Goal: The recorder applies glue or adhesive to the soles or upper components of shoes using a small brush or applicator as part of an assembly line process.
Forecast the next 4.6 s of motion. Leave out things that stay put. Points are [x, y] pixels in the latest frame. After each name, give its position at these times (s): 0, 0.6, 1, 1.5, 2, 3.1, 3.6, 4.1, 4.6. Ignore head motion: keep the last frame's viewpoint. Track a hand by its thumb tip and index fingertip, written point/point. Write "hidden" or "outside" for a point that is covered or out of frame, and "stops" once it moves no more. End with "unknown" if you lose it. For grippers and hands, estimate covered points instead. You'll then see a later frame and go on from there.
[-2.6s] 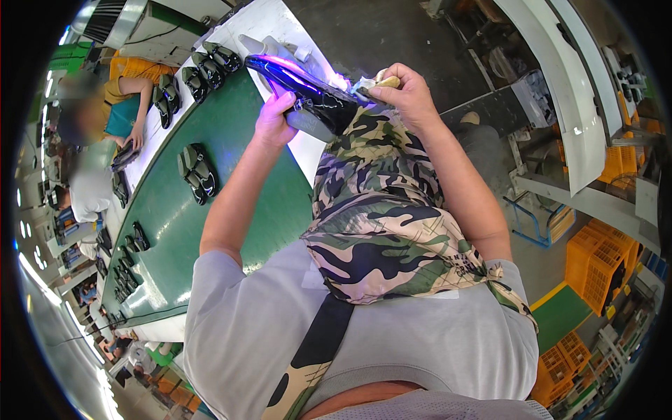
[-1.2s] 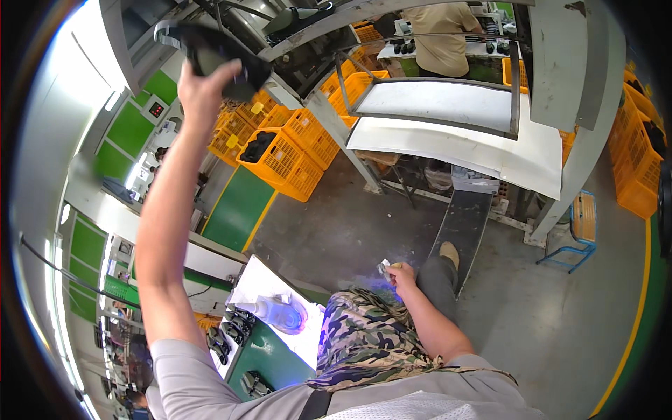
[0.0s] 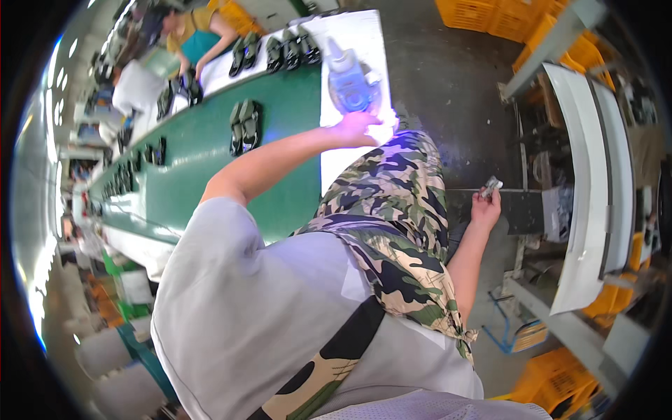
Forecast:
small glue brush: [489, 188] [479, 146] [399, 109] [373, 101] [375, 102] [388, 74] [378, 82] [379, 77] [381, 73]
glossy black shoe: [251, 125] [251, 125] [256, 120] [264, 159] [268, 162] [298, 100] [319, 102] [331, 103] [321, 119]
left hand: [375, 146]/[382, 122] [268, 122]/[250, 115] [272, 122]/[264, 115] [289, 179]/[280, 154] [283, 178]/[279, 177] [334, 108]/[331, 84] [345, 110]/[346, 84] [337, 135]/[347, 104] [323, 159]/[340, 134]
right hand: [495, 185]/[493, 181] [485, 145]/[482, 142] [404, 111]/[408, 110] [374, 105]/[376, 102] [375, 105]/[378, 104] [383, 79]/[392, 75] [375, 86]/[384, 82] [370, 81]/[382, 77] [374, 76]/[385, 73]

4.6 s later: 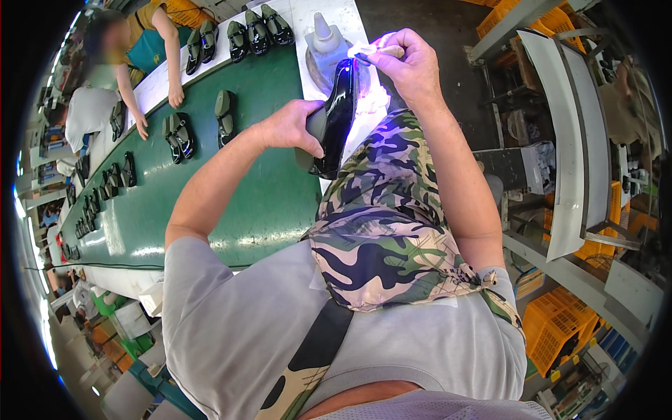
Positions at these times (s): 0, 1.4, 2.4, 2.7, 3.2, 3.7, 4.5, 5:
small glue brush: [378, 51] [376, 104] [440, 104] [458, 110] [498, 139] [481, 145] [475, 145] [474, 145]
glossy black shoe: [334, 118] [335, 105] [370, 80] [395, 67] [506, 69] [593, 60] [588, 68] [584, 72]
left hand: [319, 153]/[331, 122] [327, 107]/[340, 96] [364, 89]/[367, 60] [399, 93]/[394, 57] [499, 90]/[501, 60] [586, 69]/[585, 47] [549, 87]/[563, 75] [254, 135]/[238, 129]
right hand: [371, 56]/[383, 51] [376, 111]/[387, 104] [437, 105]/[445, 105] [452, 112]/[461, 114] [499, 137]/[499, 140] [482, 144]/[484, 148] [476, 145]/[477, 148] [480, 143]/[478, 143]

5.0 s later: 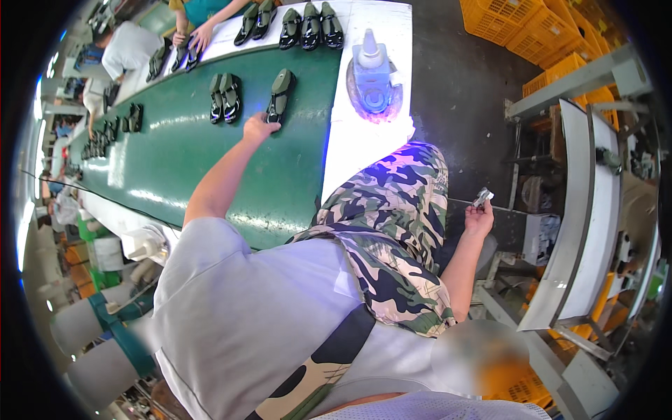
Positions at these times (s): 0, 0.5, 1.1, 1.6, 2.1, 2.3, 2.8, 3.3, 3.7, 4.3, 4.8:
small glue brush: [482, 198] [502, 197] [484, 169] [479, 171] [455, 120] [452, 119] [441, 133] [468, 122] [461, 126] [428, 148] [446, 165]
glossy black shoe: [279, 97] [286, 91] [278, 135] [308, 118] [382, 143] [388, 152] [400, 149] [408, 150] [403, 155] [400, 143] [397, 132]
left hand: [280, 125]/[267, 113] [295, 93]/[282, 85] [285, 149]/[272, 129] [304, 118]/[313, 111] [387, 136]/[395, 110] [391, 138]/[400, 116] [399, 144]/[413, 118] [379, 173]/[400, 142] [385, 172]/[407, 153] [393, 137]/[403, 133] [384, 116]/[398, 107]
right hand: [489, 199]/[486, 198] [509, 197]/[508, 195] [492, 170]/[490, 169] [483, 169]/[487, 173] [448, 124]/[459, 123] [445, 121]/[454, 121] [437, 135]/[445, 132] [462, 125]/[473, 126] [456, 130]/[468, 133] [425, 153]/[437, 152] [441, 170]/[453, 170]

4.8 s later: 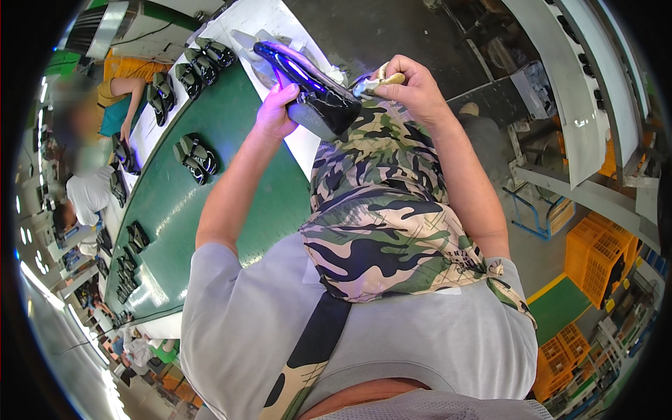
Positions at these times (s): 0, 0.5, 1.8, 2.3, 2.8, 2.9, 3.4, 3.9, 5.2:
small glue brush: [378, 83] [396, 79] [453, 86] [464, 91] [464, 73] [469, 69] [464, 68] [424, 48] [364, 44]
glossy black shoe: [310, 90] [309, 75] hidden hidden hidden hidden hidden hidden hidden
glossy black shoe: [204, 154] [204, 154] [204, 154] [204, 154] [204, 154] [204, 154] [211, 143] [246, 169] [300, 117]
left hand: [294, 86]/[304, 68] [315, 82]/[308, 56] unknown
right hand: [378, 91]/[389, 83] [393, 80]/[402, 78] [452, 84]/[455, 88] [472, 88]/[468, 87] [471, 67]/[466, 68] [476, 63]/[471, 63] [469, 59]/[464, 60] [430, 41]/[429, 43] [359, 50]/[369, 43]

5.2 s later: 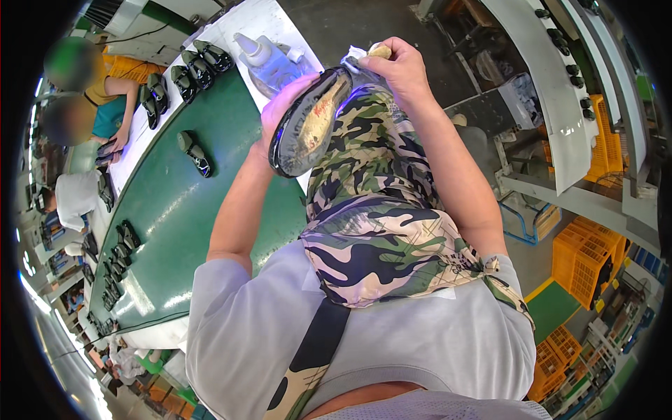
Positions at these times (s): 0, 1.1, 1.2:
small glue brush: [368, 56] [347, 53] [346, 55]
glossy black shoe: [310, 122] [325, 115] [324, 115]
left hand: [317, 107]/[313, 79] [322, 152]/[335, 112] [322, 152]/[337, 111]
right hand: [363, 61]/[372, 54] [343, 61]/[358, 55] [342, 63]/[357, 57]

